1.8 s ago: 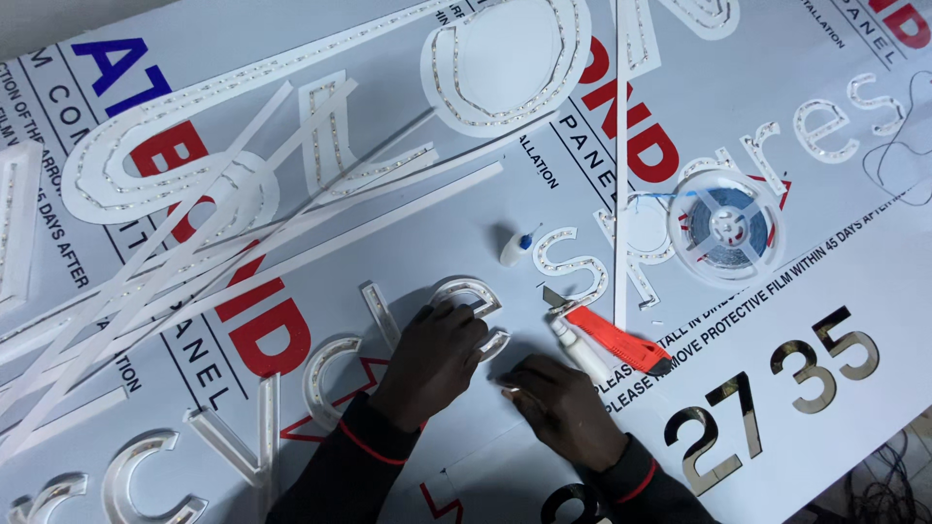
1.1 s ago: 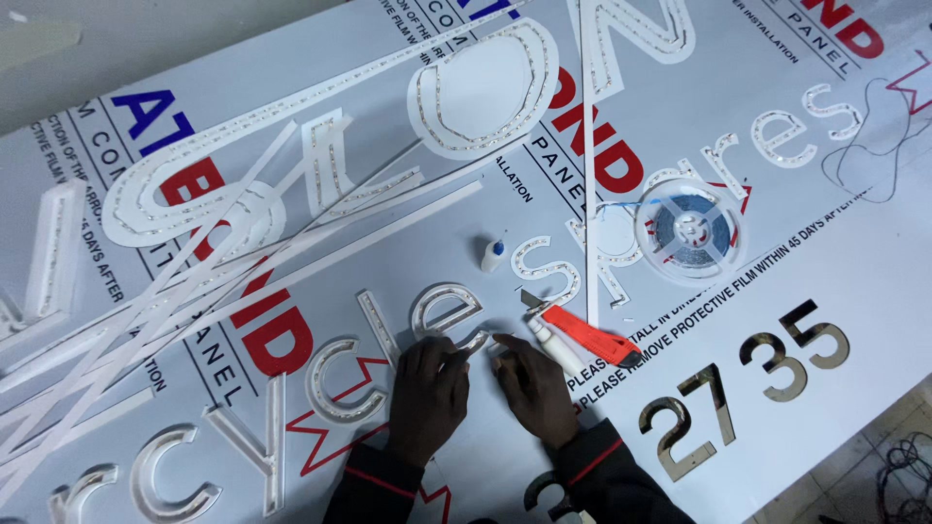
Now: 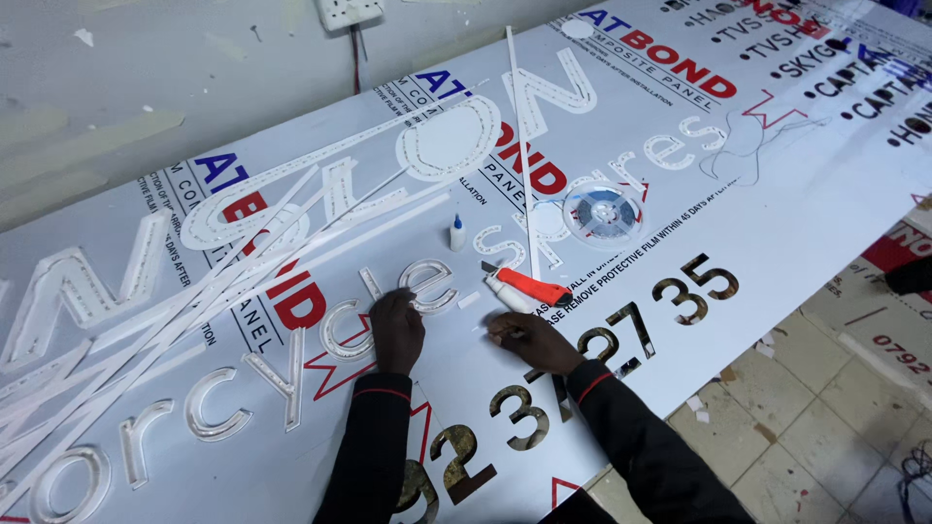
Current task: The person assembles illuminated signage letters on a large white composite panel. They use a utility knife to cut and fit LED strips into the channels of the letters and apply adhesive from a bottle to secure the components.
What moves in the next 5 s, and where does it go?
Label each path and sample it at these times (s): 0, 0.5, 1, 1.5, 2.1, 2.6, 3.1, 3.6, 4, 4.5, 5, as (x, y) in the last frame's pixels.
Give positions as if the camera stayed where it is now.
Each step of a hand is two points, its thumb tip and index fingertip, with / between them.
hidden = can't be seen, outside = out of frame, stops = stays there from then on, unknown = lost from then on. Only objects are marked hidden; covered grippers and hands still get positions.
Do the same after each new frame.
orange utility knife: (530, 287) (516, 283) (604, 209) (634, 201) stops
slim white glue bottle: (511, 297) (511, 297) (511, 297) (509, 273) (579, 277) (612, 167) (506, 250) (512, 226) (593, 237) (651, 178) (661, 164)
long white plastic strip: (521, 153) (521, 153) (521, 153) (521, 153) (521, 153) (521, 153) (521, 153) (521, 153) (521, 153) (537, 146) (539, 128)
small white strip offcut: (469, 300) (476, 295) (490, 282) hidden hidden hidden hidden hidden hidden hidden hidden
left hand: (409, 306)/(415, 296) (477, 296)/(477, 280) (484, 281)/(488, 275) (530, 274)/(496, 255) (577, 281)/(574, 277) (434, 314)/(434, 304) (393, 333)/(385, 316) (391, 330)/(393, 319) (541, 226)/(502, 205) (545, 265)/(523, 248) (521, 264)/(525, 245)
right hand: (495, 337)/(488, 331) (527, 299)/(521, 279) (612, 222)/(616, 196) (606, 229)/(601, 216) (578, 293)/(571, 285) (594, 170)/(585, 155) (494, 256)/(491, 242) (510, 234)/(504, 217) (579, 246)/(580, 236) (644, 179)/(643, 162) (667, 162)/(663, 151)

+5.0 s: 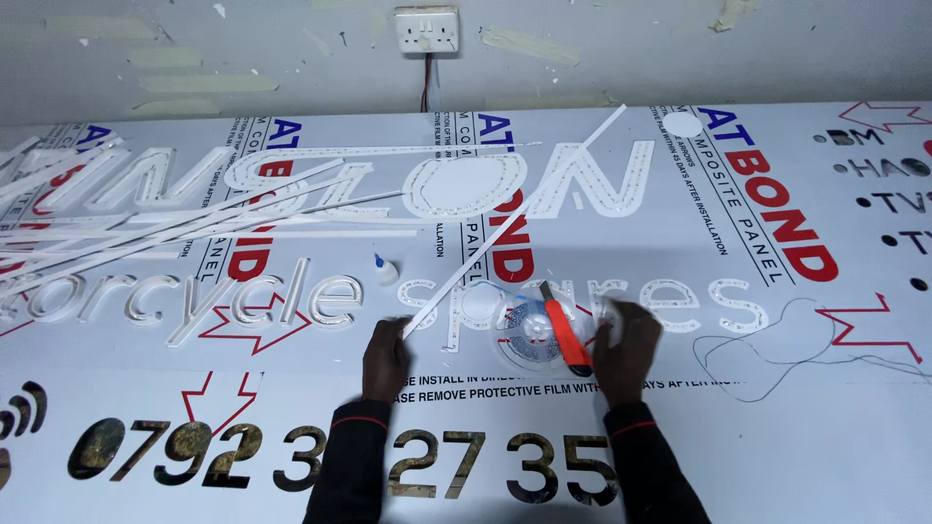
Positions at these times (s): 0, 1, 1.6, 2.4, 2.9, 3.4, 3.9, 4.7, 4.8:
orange utility knife: (566, 335) (691, 367) (716, 390) stops
slim white glue bottle: (607, 314) (629, 310) stops
LED strip reel: (536, 329) (536, 329) (536, 329) (536, 329) (536, 329) (560, 332) (679, 323) stops
long white plastic strip: (517, 214) (512, 228) (512, 218) (455, 251) (414, 239) (382, 283) (333, 349) (412, 392) (412, 392)
left hand: (397, 333)/(413, 317) (413, 334)/(426, 327) (474, 358)/(482, 334) (489, 378)/(501, 371) (489, 373)/(489, 370) (487, 347)/(495, 347) (470, 341)/(474, 330) (391, 258)/(392, 249) (397, 255)/(402, 253)
right hand: (607, 316)/(610, 302) (645, 370)/(673, 340) (470, 385)/(473, 397) (528, 400)/(501, 381) (537, 389)/(536, 349) (548, 383)/(554, 358) (619, 365)/(621, 349) (626, 367)/(623, 361) (690, 377)/(713, 374)

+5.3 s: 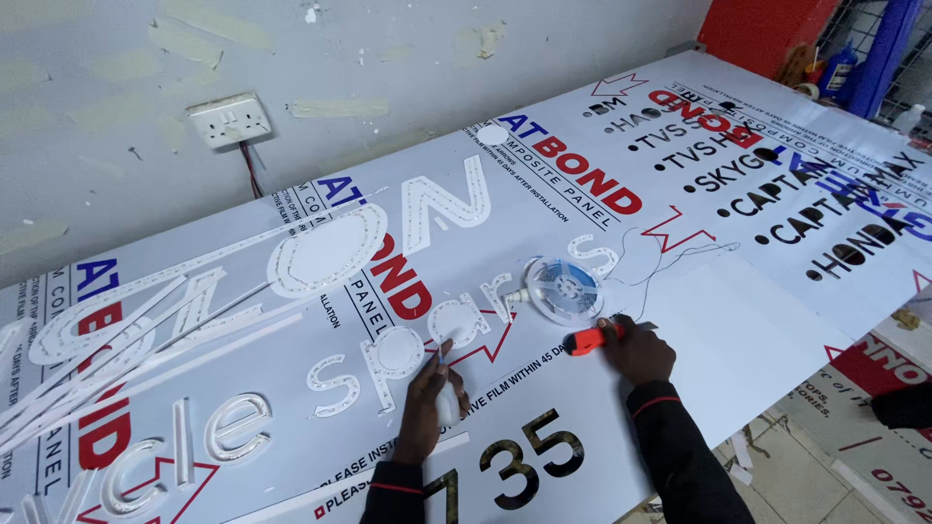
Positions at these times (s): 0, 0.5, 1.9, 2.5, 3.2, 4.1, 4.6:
orange utility knife: (597, 338) (621, 351) (600, 355) (615, 351) (614, 365) (651, 349) (617, 375)
glue bottle with blue nozzle: (447, 400) (500, 399) (550, 401) (549, 411) (563, 417) (572, 423) (580, 425)
left hand: (445, 366)/(452, 339) (507, 368)/(508, 331) (567, 367)/(567, 328) (565, 381)/(561, 341) (581, 386)/(586, 349) (595, 390)/(591, 347) (601, 388)/(602, 344)
right hand: (600, 320)/(616, 324) (613, 344)/(632, 323) (592, 365)/(577, 343) (609, 356)/(596, 340) (611, 370)/(593, 349) (652, 350)/(648, 336) (620, 374)/(610, 352)

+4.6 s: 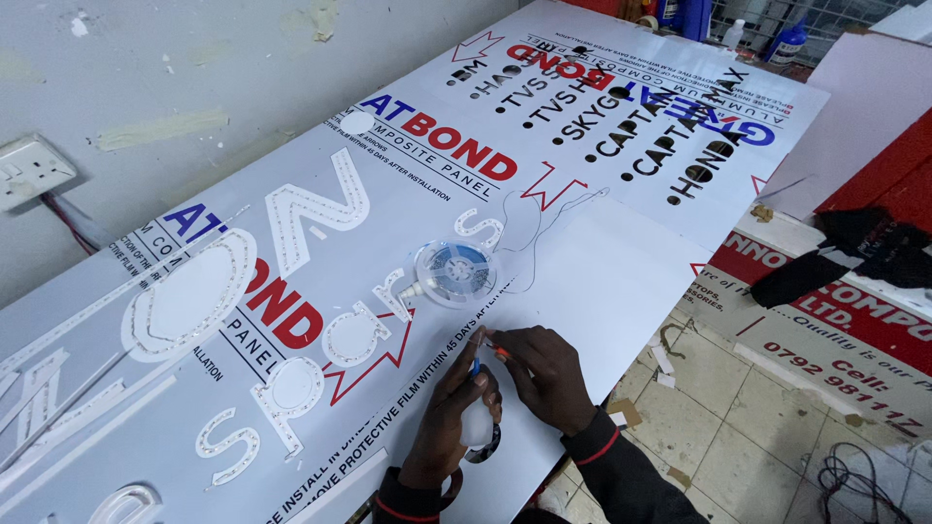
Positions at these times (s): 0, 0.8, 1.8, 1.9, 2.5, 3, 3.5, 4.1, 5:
orange utility knife: (504, 354) (511, 360) (521, 347) (521, 346) (530, 345) (561, 347) (543, 353) (552, 349) (537, 351)
glue bottle with blue nozzle: (476, 416) (490, 421) (491, 420) (489, 420) (488, 420) (501, 416) (502, 418) (500, 426) (499, 414)
left hand: (484, 376)/(484, 327) (498, 380)/(496, 330) (504, 377)/(503, 324) (501, 380)/(501, 328) (508, 381)/(512, 325) (515, 376)/(525, 322) (517, 378)/(525, 324) (516, 385)/(523, 330) (515, 375)/(513, 324)
right hand: (502, 355)/(488, 336) (522, 362)/(501, 344) (523, 346)/(510, 329) (523, 345)/(509, 328) (539, 343)/(519, 327) (563, 348)/(549, 329) (551, 348)/(532, 330) (557, 345)/(541, 330) (537, 350)/(521, 331)

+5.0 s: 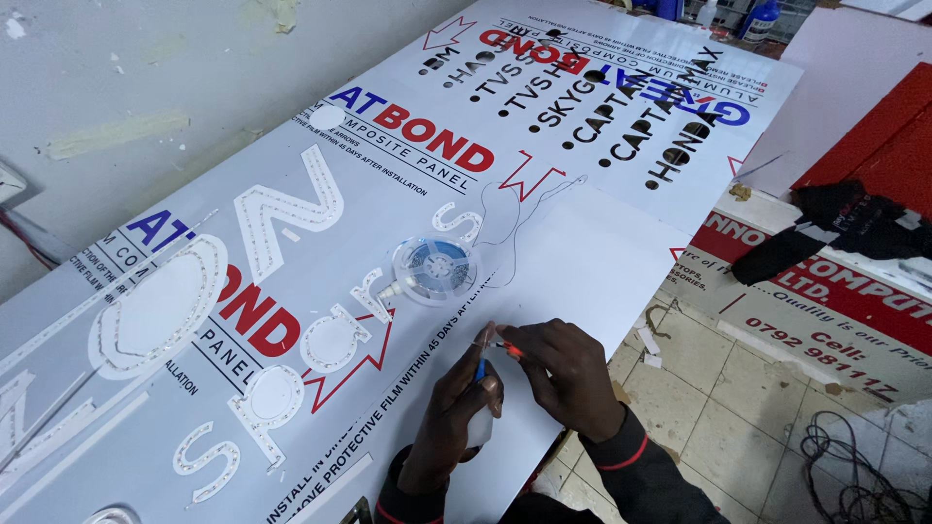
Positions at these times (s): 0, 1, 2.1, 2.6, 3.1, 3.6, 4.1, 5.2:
orange utility knife: (515, 351) (522, 336) (518, 347) (519, 387) (539, 383) (536, 381) (533, 371) (545, 395)
glue bottle with blue nozzle: (479, 418) (476, 430) (459, 429) (461, 426) (465, 423) (471, 410) (478, 388) (492, 373)
left hand: (494, 377)/(491, 323) (489, 389)/(494, 330) (461, 383)/(485, 337) (465, 385)/(486, 334) (472, 381)/(489, 333) (476, 370)/(482, 330) (491, 349)/(467, 312) (521, 354)/(496, 314)
right hand: (515, 349)/(499, 332) (526, 337)/(510, 314) (500, 355)/(491, 328) (501, 354)/(492, 351) (520, 334)/(527, 359) (524, 330)/(518, 361) (494, 344)/(509, 362) (517, 346)/(526, 374)

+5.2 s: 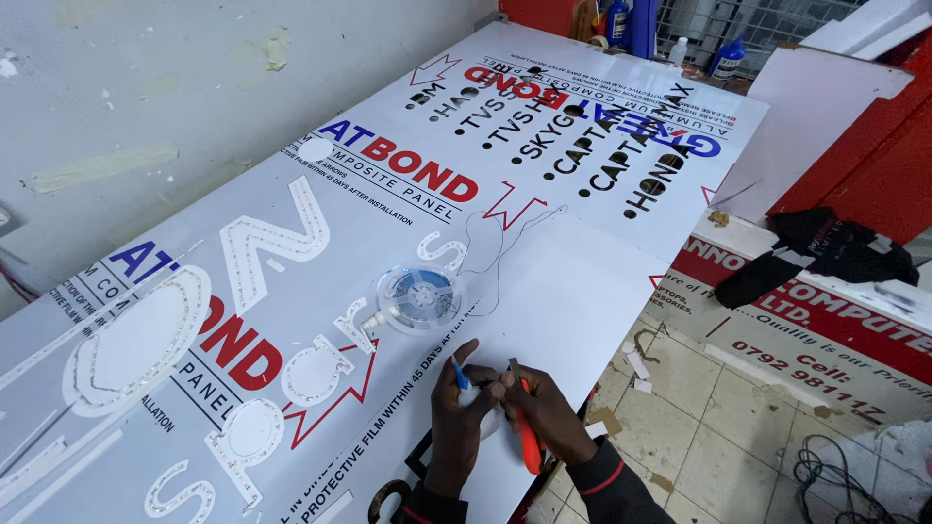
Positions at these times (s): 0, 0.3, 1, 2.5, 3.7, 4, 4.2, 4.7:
orange utility knife: (526, 425) (527, 427) (535, 392) (508, 417) (485, 396) (489, 367) (483, 347) (502, 354)
glue bottle with blue nozzle: (473, 403) (472, 403) (456, 406) (457, 419) (393, 412) (385, 413) (392, 414) (360, 456)
left hand: (501, 384)/(477, 343) (486, 373)/(476, 344) (476, 381)/(464, 338) (460, 392)/(464, 350) (425, 393)/(395, 363) (413, 392)/(389, 363) (416, 394)/(401, 365) (351, 438)/(356, 402)
right hand: (497, 375)/(507, 404) (495, 382)/(506, 403) (502, 373)/(504, 364) (471, 392)/(483, 392) (448, 381)/(448, 365) (477, 365)/(471, 335) (459, 355)/(471, 314) (377, 464)/(368, 457)

